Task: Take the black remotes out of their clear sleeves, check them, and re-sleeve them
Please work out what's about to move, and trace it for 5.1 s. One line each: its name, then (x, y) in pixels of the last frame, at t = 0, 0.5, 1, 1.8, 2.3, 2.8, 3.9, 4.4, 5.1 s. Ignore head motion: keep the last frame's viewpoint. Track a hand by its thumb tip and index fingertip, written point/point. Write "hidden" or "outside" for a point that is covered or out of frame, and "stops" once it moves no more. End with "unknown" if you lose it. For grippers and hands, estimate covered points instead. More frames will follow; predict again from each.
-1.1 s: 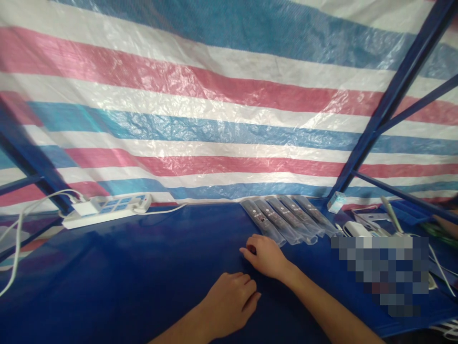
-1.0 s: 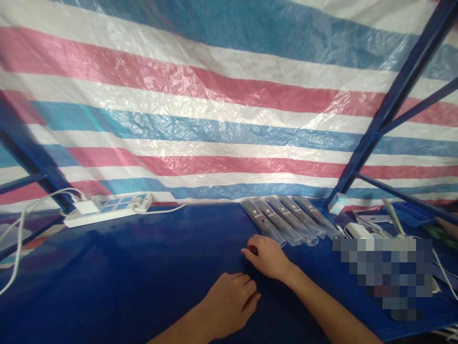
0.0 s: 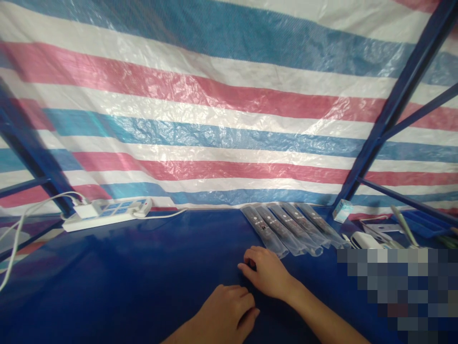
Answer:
black remote control: (265, 229) (265, 229) (259, 232) (226, 258) (226, 256) (225, 253) (255, 255) (268, 268) (249, 258)
clear plastic sleeve: (265, 229) (265, 229) (257, 231) (224, 257) (225, 255) (225, 252) (255, 252) (269, 237) (213, 268)
left hand: (252, 309)/(249, 317) (254, 307)/(250, 316) (255, 303)/(248, 313) (204, 233)/(207, 240) (203, 235)/(203, 243) (199, 232)/(201, 238) (229, 209)/(230, 210) (247, 184)/(241, 186) (198, 227)/(192, 235)
right hand: (240, 263)/(246, 268) (261, 240)/(268, 239) (263, 246)/(262, 251) (243, 284)/(250, 293) (244, 283)/(252, 290) (244, 277)/(251, 285) (275, 280)/(277, 273) (272, 296)/(276, 288) (260, 277)/(266, 275)

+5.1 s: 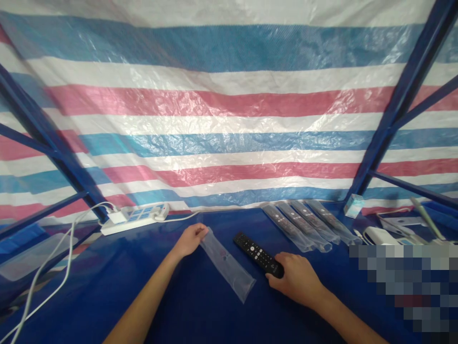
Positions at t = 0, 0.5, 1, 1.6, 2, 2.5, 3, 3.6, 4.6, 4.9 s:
black remote control: (258, 255) (238, 254) stops
black remote control: (288, 227) (282, 221) (268, 235) (265, 237) (266, 240) (265, 239) (265, 226) (271, 228) (272, 233) (265, 239)
clear plastic sleeve: (288, 227) (280, 219) (267, 233) (265, 236) (265, 239) (265, 238) (267, 226) (275, 216) (243, 247) (232, 251)
left hand: (210, 228)/(206, 235) (198, 226)/(198, 226) (243, 213)/(244, 215) (251, 218)/(247, 215) (251, 218)/(247, 217) (247, 215)/(246, 221) (250, 195)/(251, 196) (266, 180)/(263, 186) (223, 211)/(216, 218) (212, 217)/(209, 224)
right hand: (270, 272)/(276, 271) (283, 234)/(289, 233) (280, 254)/(278, 262) (277, 254)/(285, 264) (278, 256)/(287, 267) (280, 251)/(289, 262) (294, 242)/(290, 248) (278, 252)/(278, 238) (280, 249)/(286, 248) (273, 254)/(279, 252)

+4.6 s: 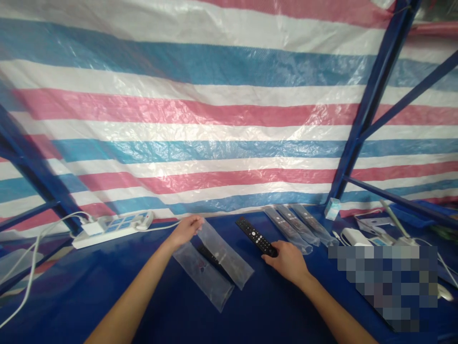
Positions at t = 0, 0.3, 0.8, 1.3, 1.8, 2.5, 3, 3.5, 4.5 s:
black remote control: (257, 239) (245, 246) (240, 254) stops
clear plastic sleeve: (225, 254) (213, 259) (210, 259) (215, 265) stops
black remote control: (286, 227) (286, 227) (280, 225) (259, 240) (264, 243) (264, 234) (272, 241) (270, 239) (255, 251)
clear plastic sleeve: (288, 229) (288, 229) (280, 225) (258, 239) (264, 243) (264, 235) (268, 226) (237, 223) (231, 248)
left hand: (208, 218)/(202, 225) (197, 224)/(194, 232) (190, 224)/(190, 224) (240, 223)/(239, 225) (245, 224)/(242, 220) (244, 204)/(247, 205) (265, 189)/(264, 196) (208, 198)/(207, 207) (208, 222)/(209, 221)
right hand: (265, 254)/(270, 254) (258, 260)/(263, 257) (286, 237)/(288, 237) (273, 256)/(275, 265) (277, 244)/(286, 258) (289, 252)/(283, 249) (273, 260)/(272, 252) (277, 253)/(281, 252) (299, 234)/(300, 234)

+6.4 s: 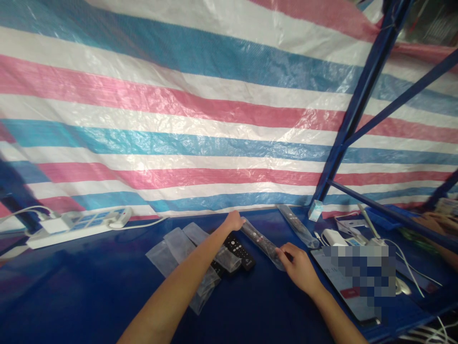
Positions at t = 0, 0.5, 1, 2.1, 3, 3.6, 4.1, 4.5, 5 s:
black remote control: (263, 244) (267, 240) (269, 231) (270, 248) (253, 247) stops
clear plastic sleeve: (263, 244) (267, 240) (269, 222) (276, 221) (230, 247) (240, 252) stops
black remote control: (297, 226) (297, 226) (297, 226) (297, 226) (297, 226) (291, 228) (276, 243) (278, 246) (279, 248)
clear plastic sleeve: (298, 226) (298, 226) (298, 226) (298, 226) (298, 226) (291, 225) (276, 242) (278, 246) (279, 247)
left hand: (246, 220)/(242, 216) (249, 204)/(253, 202) (269, 184)/(268, 191) (287, 180)/(287, 189) (208, 219)/(206, 225) (228, 219)/(228, 220) (262, 221)/(260, 220) stops
right hand: (276, 247)/(283, 262) (287, 242)/(282, 249) (269, 256)/(274, 244) (261, 260)/(268, 256) (259, 252)/(265, 251) (289, 242)/(286, 245) (288, 265)/(287, 270) (292, 266)/(291, 273) (291, 268)/(290, 274)

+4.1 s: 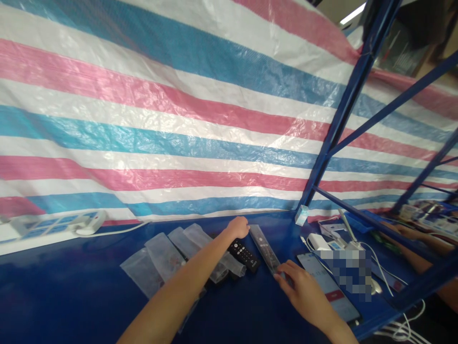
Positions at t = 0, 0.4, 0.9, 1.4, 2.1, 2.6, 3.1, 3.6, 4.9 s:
black remote control: (266, 249) (266, 252) (268, 254) (276, 252) (281, 259) (258, 237) (259, 245) (278, 252) (316, 330)
clear plastic sleeve: (265, 248) (266, 252) (267, 253) (275, 245) (266, 203) (233, 245) (220, 237) (235, 239) (267, 244)
left hand: (252, 227)/(249, 226) (253, 228)/(250, 224) (253, 228)/(250, 223) (261, 213)/(266, 210) (254, 160)/(256, 166) (205, 219)/(207, 223) (253, 245)/(247, 244) (261, 260)/(264, 260) (270, 274)/(276, 279)
right hand: (276, 272)/(275, 277) (281, 273)/(279, 281) (280, 275)/(278, 281) (286, 276)/(288, 267) (275, 271)/(279, 266) (266, 253)/(271, 248) (263, 255)/(269, 250) (282, 266)/(288, 270) outside

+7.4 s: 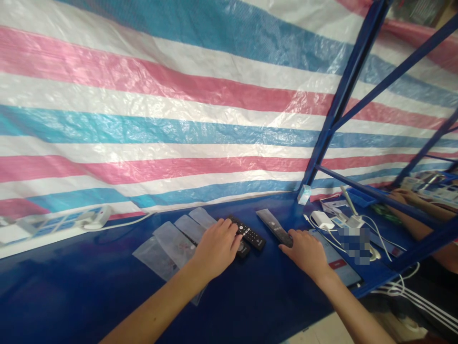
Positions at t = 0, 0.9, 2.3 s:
black remote control: (248, 234) (248, 234) (302, 260)
clear plastic sleeve: (205, 220) (205, 221) (267, 229)
black remote control: (278, 230) (281, 202) (292, 208)
clear plastic sleeve: (274, 226) (279, 201) (291, 207)
left hand: (239, 234)/(237, 235) (241, 245)/(236, 242) (255, 253)/(260, 252)
right hand: (283, 242)/(289, 239) (286, 210)/(293, 206) (312, 277)/(319, 280)

